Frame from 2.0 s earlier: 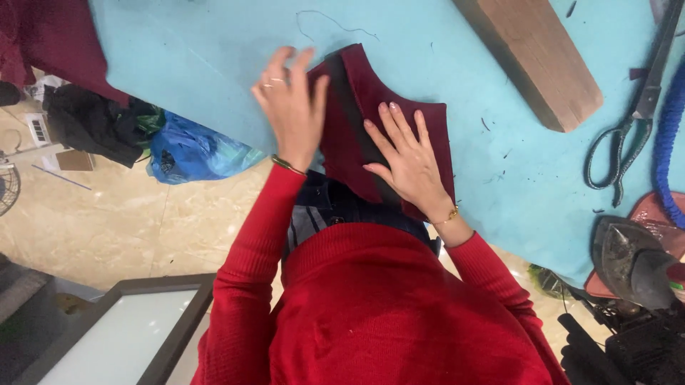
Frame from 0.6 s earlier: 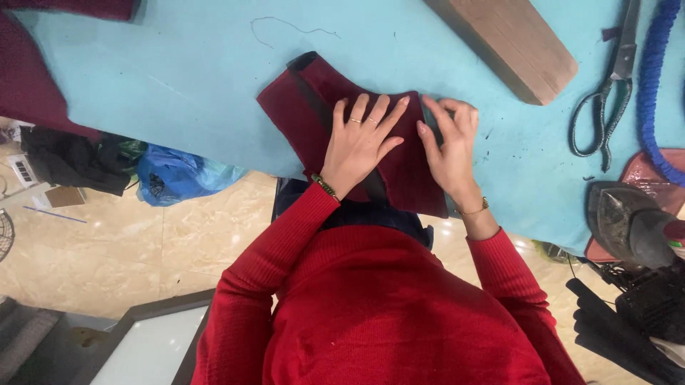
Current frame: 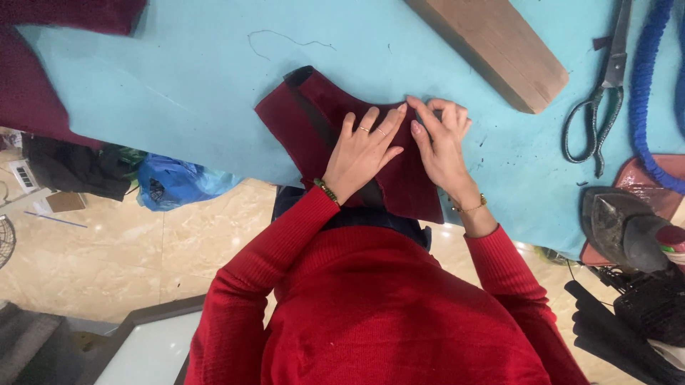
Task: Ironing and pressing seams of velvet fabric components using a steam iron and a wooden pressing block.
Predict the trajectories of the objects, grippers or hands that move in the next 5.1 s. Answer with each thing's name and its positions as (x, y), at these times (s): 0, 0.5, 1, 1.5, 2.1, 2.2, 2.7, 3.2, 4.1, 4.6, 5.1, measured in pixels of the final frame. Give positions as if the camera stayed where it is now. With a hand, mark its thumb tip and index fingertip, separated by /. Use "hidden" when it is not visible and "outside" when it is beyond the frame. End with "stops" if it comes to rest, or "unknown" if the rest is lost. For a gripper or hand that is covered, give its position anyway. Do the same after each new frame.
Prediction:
steam iron with red handle: (629, 228) (629, 228) (629, 228) (629, 228) (631, 225) (628, 222) (497, 194) (420, 166) (363, 138) (333, 112) (335, 120)
left hand: (403, 147)/(404, 112) (405, 157)/(405, 115) (393, 168)/(383, 119) (397, 167)/(402, 128) (394, 172)/(397, 129) (394, 172)/(387, 123) (389, 174)/(376, 121) (362, 158)/(361, 122) (315, 109)/(311, 66) (214, 23)/(247, 36) (277, 103)/(282, 71)
right hand: (415, 123)/(408, 98) (417, 132)/(416, 101) (402, 134)/(404, 104) (412, 166)/(413, 132) (644, 237)/(667, 224) (635, 238)/(661, 224) (518, 195)/(538, 179) (422, 165)/(456, 162) (361, 145)/(394, 140) (334, 116)/(365, 117) (330, 127)/(360, 123)

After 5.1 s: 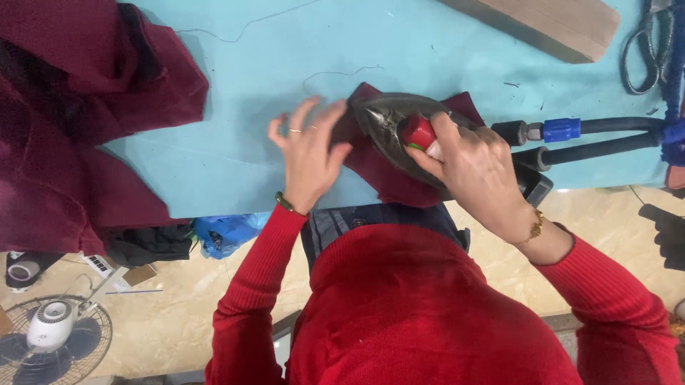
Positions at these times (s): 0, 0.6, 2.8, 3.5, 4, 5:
steam iron with red handle: (420, 139) (493, 164) (473, 150) (527, 154) (516, 129) (548, 154)
wooden pressing block: (541, 19) (541, 19) hidden (368, 115) (371, 117) (401, 114)
left hand: (351, 138)/(345, 107) (376, 142)/(361, 98) unknown
right hand: (409, 145)/(440, 133) (479, 176)/(510, 157) (442, 163)/(477, 155) (508, 162)/(548, 162) (492, 131)/(538, 127) (530, 163)/(569, 157)

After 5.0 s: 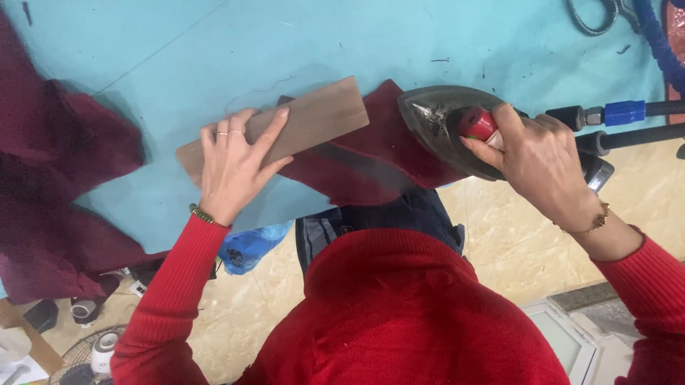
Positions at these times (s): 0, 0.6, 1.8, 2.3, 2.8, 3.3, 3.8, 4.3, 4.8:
burgundy velvet vest panel: (364, 150) (364, 150) (364, 150) (367, 144) (408, 136) (426, 135) (431, 139) (429, 144) (438, 144)
steam iron with red handle: (466, 132) (535, 150) outside outside stops
wooden pressing block: (274, 130) (428, 90) hidden (369, 1) stops
left hand: (291, 155)/(284, 110) (381, 133)/(414, 86) unknown
right hand: (464, 141)/(504, 126) (561, 158)/(592, 133) outside (464, 171)/(477, 154) (495, 164)/(509, 149) (471, 117)/(466, 90) (480, 116)/(463, 97) (488, 116)/(468, 99) (504, 111)/(500, 69)

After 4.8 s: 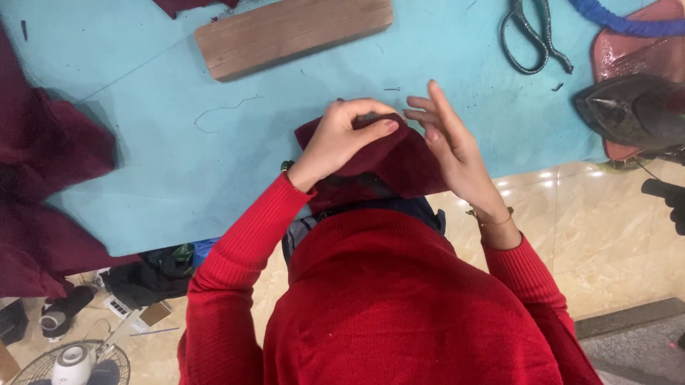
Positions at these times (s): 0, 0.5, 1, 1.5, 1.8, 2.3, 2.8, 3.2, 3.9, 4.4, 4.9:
burgundy velvet vest panel: (380, 160) (371, 161) (437, 143) (331, 87) (333, 92) (328, 98) (327, 99) (327, 99) (353, 86) stops
left hand: (400, 127)/(404, 119) (368, 122)/(369, 113) (238, 80)/(224, 90) (268, 182)/(269, 193) (262, 198)/(275, 192) (295, 218)/(290, 193) (288, 219)/(281, 189) (359, 186)/(355, 145) (368, 174)/(370, 133) (379, 172)/(386, 131) (378, 166)/(375, 125)
right hand: (429, 132)/(422, 96) (431, 191)/(441, 175) (557, 106)/(575, 78) (455, 101)/(446, 104) (456, 115)/(447, 111) (318, 203)/(298, 181) (341, 193)/(325, 156) (500, 56)/(514, 36) (502, 69)/(509, 63) (520, 51)/(518, 47) (437, 100)/(454, 52)

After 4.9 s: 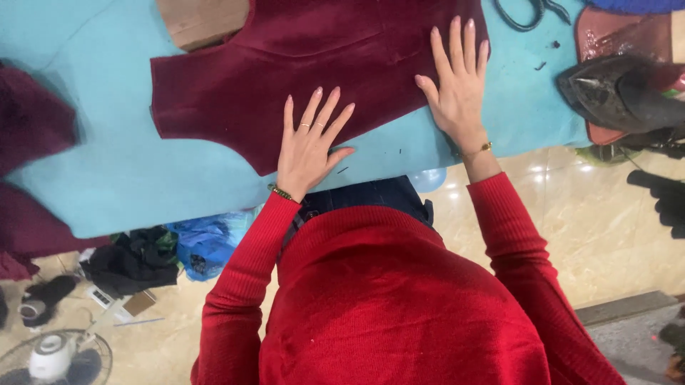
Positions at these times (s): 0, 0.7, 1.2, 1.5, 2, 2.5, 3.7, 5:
burgundy velvet vest panel: (326, 64) (326, 64) (305, 63) (303, 61) (300, 62) (295, 60) (313, 60) (313, 60)
left hand: (356, 149)/(353, 105) (250, 193)/(242, 181) (251, 177)/(248, 178) (249, 178)/(235, 158) (215, 157)/(179, 121) (166, 65)/(153, 70) (198, 142)/(160, 112) (291, 143)/(266, 105)
right hand: (417, 79)/(435, 29) (346, 136)/(335, 101) (265, 179)/(261, 177) (266, 183)/(261, 178) (279, 195)/(253, 174) (255, 183)/(242, 174) (257, 179)/(227, 151) outside

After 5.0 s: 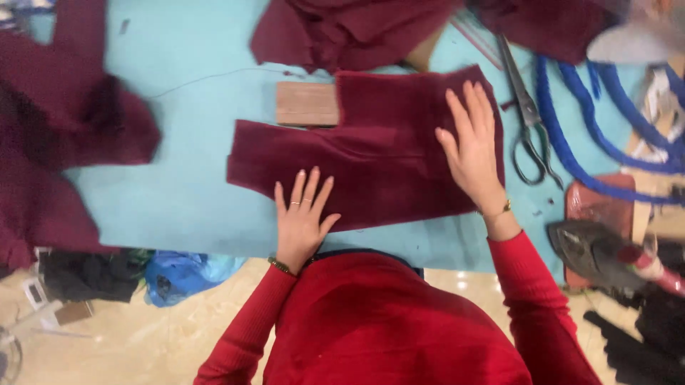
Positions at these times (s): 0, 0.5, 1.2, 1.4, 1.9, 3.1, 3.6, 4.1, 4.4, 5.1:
steam iron with red handle: (605, 257) (605, 257) (605, 257) (605, 257) (605, 257) (605, 257) (605, 257) (605, 257) (605, 257) (609, 238)
burgundy fabric piece with pointed corner: hidden hidden hidden (48, 6) (265, 151) (377, 326) (384, 306) (380, 185) (331, 202) (338, 203)
left hand: (342, 213)/(333, 179) (177, 104)/(155, 81) unknown
right hand: (434, 130)/(445, 93) (341, 164)/(342, 132) (357, 213)/(367, 186) (338, 201)/(341, 173) (344, 212)/(339, 209) (406, 365)/(399, 355) (442, 343)/(430, 319) (538, 188)/(533, 182) (468, 230)/(453, 216) (625, 244)/(644, 242)

